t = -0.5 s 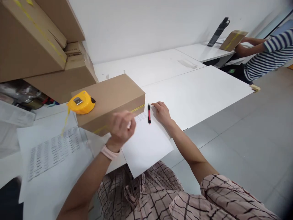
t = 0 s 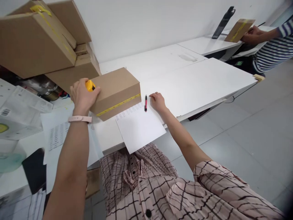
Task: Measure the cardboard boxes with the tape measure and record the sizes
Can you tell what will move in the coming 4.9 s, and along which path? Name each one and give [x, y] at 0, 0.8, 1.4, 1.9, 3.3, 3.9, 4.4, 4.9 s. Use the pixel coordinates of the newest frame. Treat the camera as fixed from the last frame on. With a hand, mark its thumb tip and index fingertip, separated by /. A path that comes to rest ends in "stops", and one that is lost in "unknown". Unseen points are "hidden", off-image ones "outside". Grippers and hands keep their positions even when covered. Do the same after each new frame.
yellow tape measure: [90, 86] [135, 162] [40, 110] [67, 96] [133, 122] [131, 118] [93, 128] [81, 106]
left hand: [101, 88]/[89, 81] [142, 168]/[136, 152] [48, 102]/[46, 102] [73, 88]/[70, 91] [123, 108]/[131, 109] [120, 101]/[128, 106] [99, 122]/[88, 117] [80, 97]/[78, 97]
right hand: [154, 98]/[149, 97] [138, 158]/[142, 156] [139, 65]/[141, 70] [125, 74]/[129, 79] [102, 73]/[109, 75] [101, 74]/[111, 75] [130, 52]/[130, 64] [125, 65]/[128, 68]

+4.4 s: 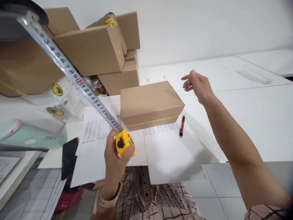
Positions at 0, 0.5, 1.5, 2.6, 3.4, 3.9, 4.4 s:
yellow tape measure: [125, 144] [122, 120] [166, 148] [151, 155] [135, 141] [131, 135] [128, 136]
red and black pen: [182, 125] [182, 125] [182, 125] [182, 125] [182, 126] [187, 126] [185, 139]
cardboard box with yellow tape stripe: [150, 105] [154, 105] [147, 94] [150, 99] stops
left hand: [135, 144]/[123, 131] [127, 115]/[123, 110] [175, 146]/[169, 139] [159, 161]/[152, 144] [145, 145]/[126, 127] [138, 138]/[133, 128] [166, 168]/[161, 146]
right hand: [191, 68]/[181, 79] [178, 81]/[178, 84] [162, 73]/[152, 70] [165, 102]/[161, 95] [179, 123]/[183, 128] [188, 125]/[183, 124] [179, 132]/[179, 136]

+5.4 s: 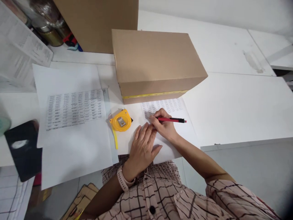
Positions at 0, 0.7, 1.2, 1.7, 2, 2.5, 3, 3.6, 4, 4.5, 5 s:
red and black pen: [170, 120] [167, 121] [166, 121] [168, 120] [167, 120] [167, 120] [168, 120] [169, 119] [169, 119] [176, 124] [175, 123]
left hand: [162, 145]/[157, 129] [162, 144]/[157, 129] [161, 144]/[157, 130] [161, 143]/[157, 129] [161, 143]/[157, 129] [161, 143]/[157, 129] [160, 143]/[157, 129] [160, 144]/[157, 130] [160, 144]/[157, 130] [159, 143]/[157, 131] [138, 131]/[135, 123]
right hand: [150, 117]/[154, 119] [150, 118]/[155, 122] [149, 119]/[154, 122] [150, 118]/[155, 122] [150, 118]/[155, 122] [150, 118]/[156, 122] [151, 117]/[156, 121] [152, 117]/[157, 121] [152, 117]/[157, 121] [162, 116]/[162, 116] [191, 120]/[183, 110]

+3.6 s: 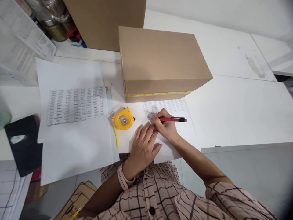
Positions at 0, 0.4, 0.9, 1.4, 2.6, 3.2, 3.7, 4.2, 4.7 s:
yellow tape measure: [124, 119] [124, 119] [124, 119] [127, 117] [59, 66] [89, 39] [91, 42] [130, 108] [169, 117]
red and black pen: [172, 119] [171, 119] [179, 125] [177, 122] stops
left hand: [162, 144]/[158, 130] [162, 143]/[159, 129] [160, 143]/[159, 131] [140, 130]/[138, 121] [28, 42]/[50, 48] [87, 6]/[89, 29] [85, 11]/[93, 37] unknown
right hand: [154, 116]/[159, 120] [154, 117]/[159, 121] [164, 116]/[164, 116] [192, 121]/[185, 111] [270, 53]/[273, 59] [189, 46]/[188, 52] [188, 46]/[190, 58] outside/[212, 3] [156, 19]/[164, 34]

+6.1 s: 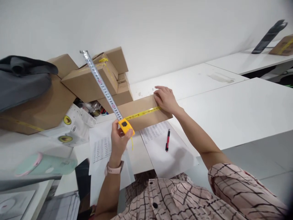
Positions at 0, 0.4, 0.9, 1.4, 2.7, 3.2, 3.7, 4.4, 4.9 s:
yellow tape measure: [126, 127] [159, 144] [165, 150] [165, 151] [144, 154] [132, 114] stops
left hand: [132, 129]/[124, 120] [165, 145]/[159, 137] [172, 154]/[165, 143] [172, 156]/[164, 144] [150, 161]/[132, 141] [137, 118]/[132, 109] [155, 155]/[154, 148] stops
right hand: [155, 96]/[153, 95] [150, 91]/[145, 87] [149, 92]/[142, 92] [149, 92]/[143, 89] [161, 144]/[166, 152] [170, 137]/[166, 135] [166, 133]/[162, 134] [155, 133]/[155, 135] [151, 139]/[154, 140]

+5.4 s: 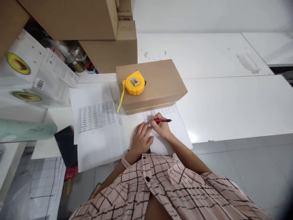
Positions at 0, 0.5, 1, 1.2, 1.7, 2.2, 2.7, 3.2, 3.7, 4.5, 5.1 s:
yellow tape measure: [135, 84] [135, 84] [135, 84] [135, 84] [135, 84] [135, 84] [135, 84] [135, 84] [135, 84] [136, 81] [152, 146]
red and black pen: [162, 120] [162, 119] [163, 119] [164, 119] [163, 119] [163, 119] [163, 119] [169, 119] [182, 126] [193, 129] [193, 129]
right hand: [151, 119]/[155, 121] [152, 119]/[156, 121] [152, 119]/[156, 121] [152, 118]/[156, 120] [153, 119]/[156, 120] [153, 118]/[156, 121] [152, 118]/[157, 120] [158, 116]/[160, 119] [184, 122]/[178, 114] [185, 120]/[181, 113] [179, 140]/[172, 138]

